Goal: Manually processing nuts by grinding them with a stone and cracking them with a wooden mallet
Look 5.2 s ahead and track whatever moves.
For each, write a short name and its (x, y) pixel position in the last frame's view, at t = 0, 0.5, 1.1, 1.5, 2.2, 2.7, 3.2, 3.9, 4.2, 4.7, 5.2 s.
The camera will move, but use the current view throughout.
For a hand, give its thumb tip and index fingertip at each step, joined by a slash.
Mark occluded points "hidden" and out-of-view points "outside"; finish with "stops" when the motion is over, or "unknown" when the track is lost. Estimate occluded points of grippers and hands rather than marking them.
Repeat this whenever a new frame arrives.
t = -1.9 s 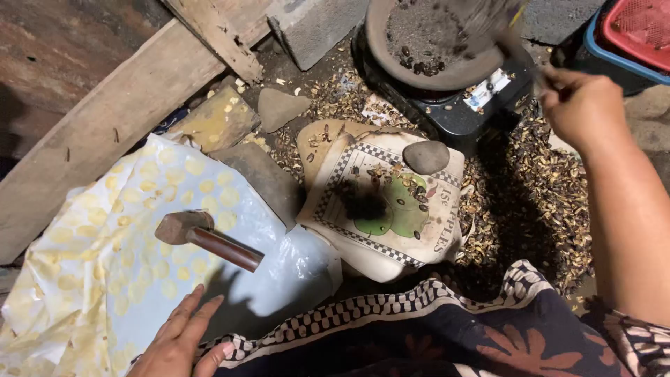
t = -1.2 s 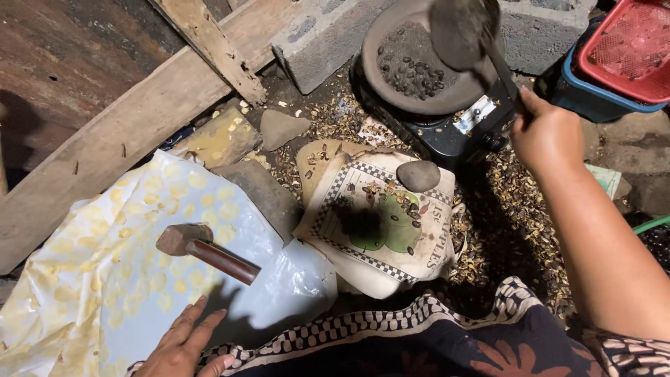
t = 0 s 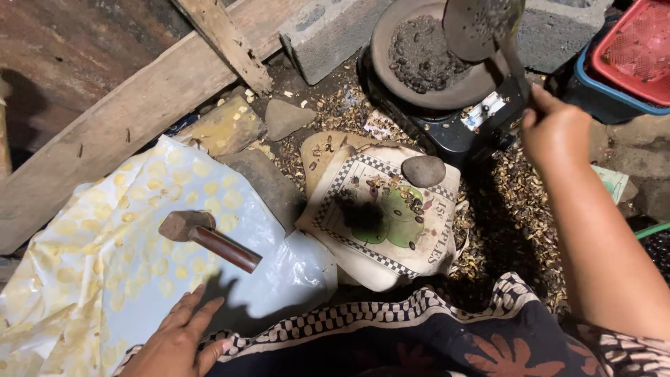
slotted metal ladle with wooden handle: (505, 47) (442, 100) stops
round grey stone: (423, 171) (423, 171) (414, 166) (413, 192) (398, 212) (387, 197) (358, 173) (378, 199) (392, 192) (369, 202) (375, 193)
left hand: (226, 344)/(219, 299) (325, 244)/(328, 216) (380, 216)/(380, 210) (377, 214)/(374, 209) (376, 213)/(372, 204) (367, 210)/(367, 199) (370, 214)/(367, 202) (363, 210)/(358, 199) (368, 206)/(365, 200) (358, 206)/(359, 197) (367, 207)/(363, 198)
right hand: (531, 114)/(533, 88) (389, 191)/(369, 184) (418, 186)/(411, 157) (412, 206)/(416, 179) (396, 227)/(398, 204) (388, 207)/(388, 185) (360, 188)/(359, 168) (379, 212)/(376, 189) (390, 203)/(395, 183) (372, 214)/(366, 192) (376, 207)/(376, 182)

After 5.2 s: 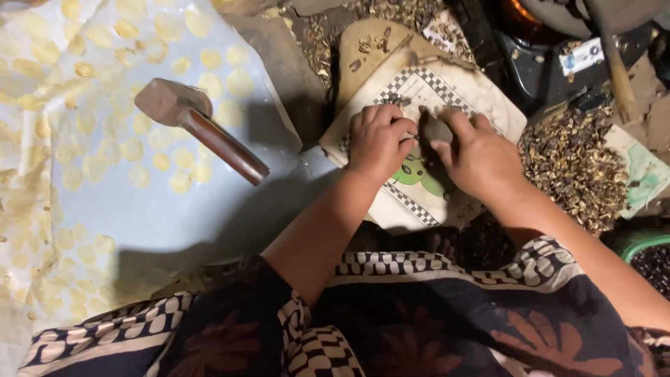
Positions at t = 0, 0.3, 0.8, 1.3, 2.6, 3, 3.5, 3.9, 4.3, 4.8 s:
round grey stone: (437, 130) (434, 129) (434, 130) (423, 127) (413, 120) (415, 132) (411, 114) (420, 118) (414, 126) (424, 123)
left hand: (410, 142)/(412, 131) (400, 137)/(404, 121) (408, 141)/(406, 129) (392, 135)/(393, 123) (383, 132)/(389, 117) (393, 132)/(393, 120) (383, 130)/(386, 118) (388, 125)/(385, 117) (389, 125)/(395, 113) (379, 117)/(385, 106)
right hand: (433, 149)/(441, 117) (430, 144)/(437, 113) (432, 148)/(439, 118) (419, 146)/(423, 116) (407, 139)/(414, 106) (413, 153)/(415, 122) (410, 131)/(414, 104) (418, 136)/(425, 105) (410, 146)/(412, 119) (422, 147)/(428, 125)

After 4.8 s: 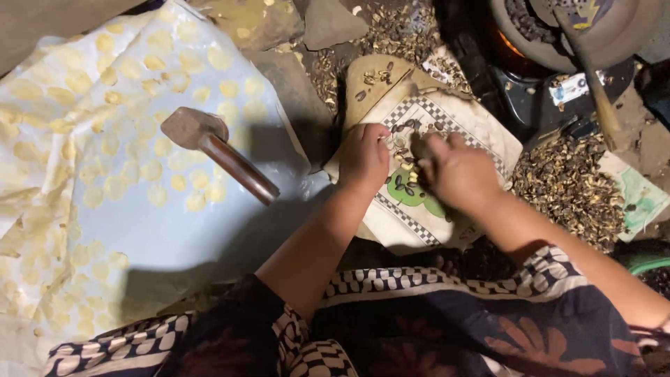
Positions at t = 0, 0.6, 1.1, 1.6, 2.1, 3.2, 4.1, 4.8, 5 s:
round grey stone: (424, 147) (416, 111) (420, 125) (406, 116) (467, 98) (478, 134) (485, 146) stops
left hand: (382, 141)/(387, 132) (390, 142)/(388, 133) (396, 136)/(394, 130) (372, 133)/(376, 126) (364, 144)/(378, 128) (408, 179)/(412, 173) (409, 143)/(421, 145) (401, 155)/(404, 153) (398, 160)/(401, 153)
right hand: (423, 170)/(428, 148) (417, 127)/(419, 100) (423, 143)/(421, 118) (407, 132)/(408, 105) (464, 109)/(471, 82) (469, 159)/(472, 118) (460, 194)/(458, 183) (436, 180)/(438, 179) (419, 175)/(420, 170)

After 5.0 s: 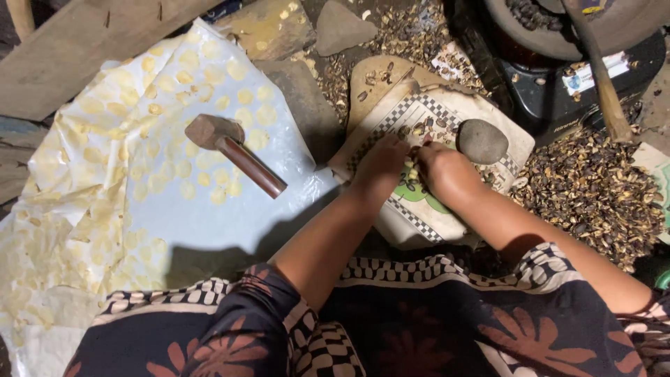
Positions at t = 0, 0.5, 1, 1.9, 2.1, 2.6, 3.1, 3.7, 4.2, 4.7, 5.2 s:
handful of yellow nut kernels: hidden hidden hidden hidden hidden hidden (375, 149) (378, 146) (376, 137) (380, 141) (272, 159)
left hand: (400, 156)/(404, 150) (397, 151)/(397, 158) (366, 127)/(371, 134) (405, 161)/(408, 161) (402, 166)/(406, 165) (402, 159)/(413, 161) (382, 127)/(393, 132) (381, 130)/(378, 139) (386, 123)/(379, 128) (404, 126)/(412, 128) (135, 146)/(140, 148)
right hand: (419, 170)/(421, 165) (418, 129)/(412, 124) (419, 157)/(415, 148) (439, 195)/(444, 187) (435, 174)/(433, 166) (435, 146)/(434, 147) (420, 170)/(419, 155) (423, 185)/(414, 176) (415, 173)/(413, 159) (430, 127)/(431, 92) (233, 165)/(245, 131)

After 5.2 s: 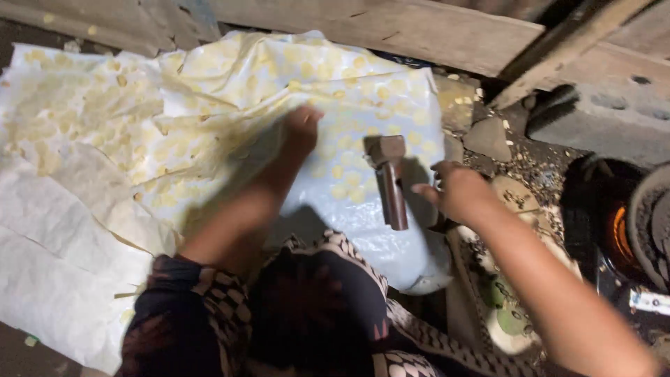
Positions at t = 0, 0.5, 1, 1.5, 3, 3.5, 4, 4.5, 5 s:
mallet with brown handle: (388, 173) (417, 203) (501, 185) (484, 139) (484, 168) (445, 157) (461, 147) (413, 170) (415, 174)
handful of yellow nut kernels: (477, 218) (398, 173) (311, 124) (311, 124) (311, 124) (311, 145) (314, 153) stops
left hand: (321, 111)/(320, 115) (322, 146)/(327, 142) (411, 175)/(422, 158) (386, 130)/(380, 103) (407, 164)/(406, 142) (312, 157)/(312, 151) (382, 175)/(383, 173) (288, 172)/(282, 159) (321, 178)/(317, 173)
right hand: (420, 192)/(436, 173) (405, 205)/(420, 214) (476, 195)/(474, 200) (469, 148)/(480, 144) (457, 179)/(453, 188) (429, 169)/(449, 173) (456, 162)/(462, 171) (396, 182)/(413, 186) (401, 185)/(415, 194)

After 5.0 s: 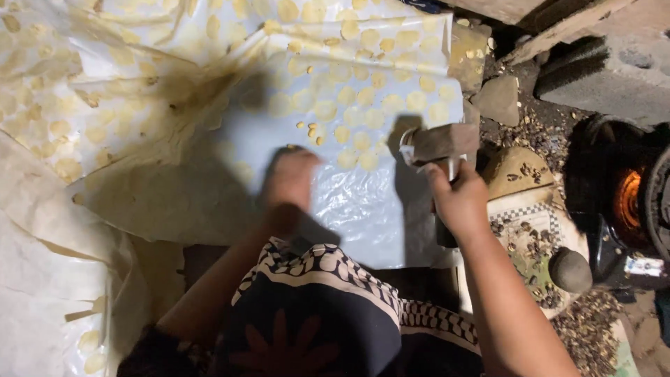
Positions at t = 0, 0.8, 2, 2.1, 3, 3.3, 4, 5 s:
mallet with brown handle: (444, 152) (444, 145) (399, 192) (397, 186) (427, 188) (375, 175) (408, 146) (313, 150)
left hand: (326, 162)/(320, 154) (309, 135)/(305, 131) (325, 142)/(326, 132) (332, 140)/(327, 122) (348, 173)/(346, 156) (326, 141)/(324, 116) (319, 150)/(311, 144) (263, 143)/(262, 139)
right hand: (428, 167)/(441, 177) (423, 162)/(442, 171) (385, 204)/(408, 205) (384, 201)/(402, 198) (400, 198)/(409, 198) (368, 197)/(388, 185) (387, 170)/(389, 173) (311, 168)/(331, 158)

